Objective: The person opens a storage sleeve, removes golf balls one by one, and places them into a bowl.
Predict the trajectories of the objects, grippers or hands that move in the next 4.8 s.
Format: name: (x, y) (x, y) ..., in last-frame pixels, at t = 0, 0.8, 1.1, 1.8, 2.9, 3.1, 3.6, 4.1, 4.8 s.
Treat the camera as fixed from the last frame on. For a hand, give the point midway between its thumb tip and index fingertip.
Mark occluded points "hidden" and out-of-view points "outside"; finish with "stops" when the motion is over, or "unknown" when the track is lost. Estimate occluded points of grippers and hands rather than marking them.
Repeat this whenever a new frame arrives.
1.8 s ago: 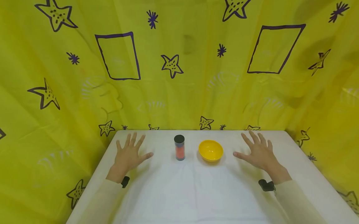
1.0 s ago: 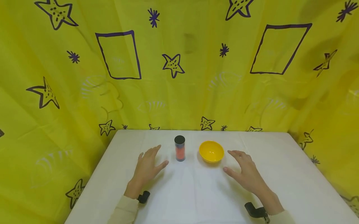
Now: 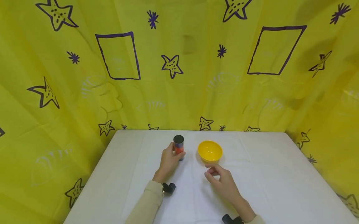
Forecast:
clear plastic tube: (179, 149) (183, 153) (184, 157) (184, 158) (182, 160) (181, 161) (180, 162) (180, 163) (178, 164)
black round cap: (178, 139) (189, 150) (193, 154) (195, 156) (196, 157) (194, 158) (194, 159) (193, 161) (192, 162)
blue golf ball: (179, 144) (185, 152) (188, 156) (189, 158) (189, 159) (188, 160) (187, 161) (186, 163) (185, 164)
orange golf ball: (179, 150) (180, 154) (181, 158) (180, 159) (180, 160) (179, 161) (177, 162) (176, 163) (175, 164)
orange golf ball: (178, 156) (176, 157) (176, 159) (174, 160) (172, 161) (171, 161) (170, 162) (169, 164) (167, 164)
left hand: (185, 149) (187, 154) (188, 158) (187, 160) (186, 162) (185, 163) (184, 165) (183, 166) (182, 168)
right hand: (208, 171) (198, 156) (196, 155) (197, 156) (197, 159) (196, 159) (195, 161) (194, 163) (194, 164)

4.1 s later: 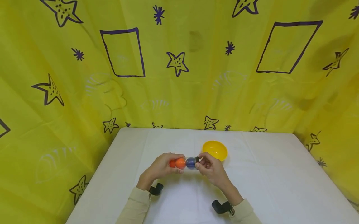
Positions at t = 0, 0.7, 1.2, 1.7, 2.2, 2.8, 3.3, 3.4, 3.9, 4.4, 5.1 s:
left hand: (187, 167) (186, 168) (187, 164) (188, 165) (187, 167) (185, 169) (184, 169) (184, 169) (184, 167) (182, 164) (182, 162)

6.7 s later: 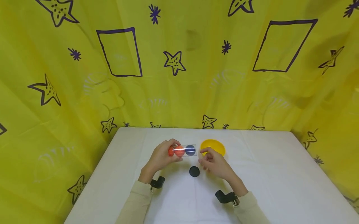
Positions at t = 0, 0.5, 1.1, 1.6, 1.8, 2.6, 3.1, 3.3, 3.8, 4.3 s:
blue golf ball: (190, 150) (191, 150) (192, 153) (192, 155) (196, 156) (203, 156) (209, 151) (213, 149) (218, 148) (218, 148)
orange golf ball: (179, 151) (180, 149) (181, 151) (181, 152) (185, 154) (191, 154) (189, 153) (189, 152) (188, 152) (185, 151)
orange golf ball: (171, 152) (172, 148) (173, 150) (174, 150) (176, 152) (180, 152) (176, 151) (174, 151) stops
right hand: (202, 158) (205, 155) (200, 157) (199, 159) (200, 159) (205, 157) (212, 152) (216, 150) (221, 149) (221, 149)

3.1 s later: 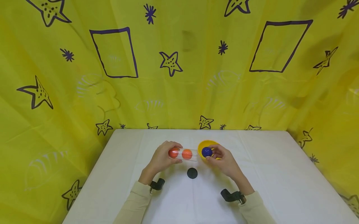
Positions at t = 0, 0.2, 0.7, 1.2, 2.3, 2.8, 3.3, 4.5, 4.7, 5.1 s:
blue golf ball: (207, 152) (211, 150) (216, 149) (216, 149) (212, 148) (210, 151) (208, 156) stops
orange golf ball: (187, 154) (187, 154) (186, 154) (182, 153) (179, 152) (178, 152) (180, 153) (183, 155) (184, 156) (193, 159)
orange golf ball: (174, 153) (172, 153) (171, 152) (171, 152) (170, 152) (170, 152) (171, 152) (173, 154) (174, 154) (183, 156)
right hand: (210, 153) (214, 151) (219, 150) (219, 149) (216, 148) (216, 148) (223, 147) (202, 161) stops

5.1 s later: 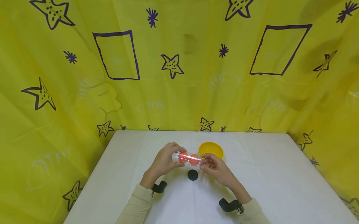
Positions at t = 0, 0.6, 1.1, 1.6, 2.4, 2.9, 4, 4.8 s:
orange golf ball: (194, 160) (201, 161) (203, 161) (203, 161) (212, 154) (222, 150) (218, 155) (210, 158)
orange golf ball: (183, 157) (190, 159) stops
right hand: (203, 163) (203, 163) (204, 163) (204, 163) (215, 155) (224, 151) (221, 156) (224, 155)

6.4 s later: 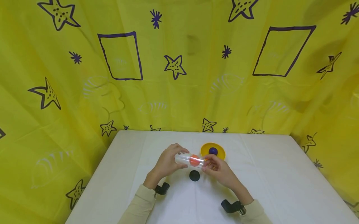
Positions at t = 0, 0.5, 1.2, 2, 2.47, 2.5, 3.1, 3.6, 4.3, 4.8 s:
clear plastic tube: (190, 160) (189, 160) (187, 157) (187, 157) (187, 156) (187, 157) (187, 156) (187, 155) (187, 156) (187, 152)
orange golf ball: (195, 161) (205, 162) (209, 161) (226, 152) (227, 152) (227, 152) (223, 149) (220, 150) (218, 154) (217, 155)
right hand: (205, 165) (205, 164) (210, 162) (227, 153) (228, 152) (228, 152) (224, 149) (221, 150) (223, 150) (227, 149)

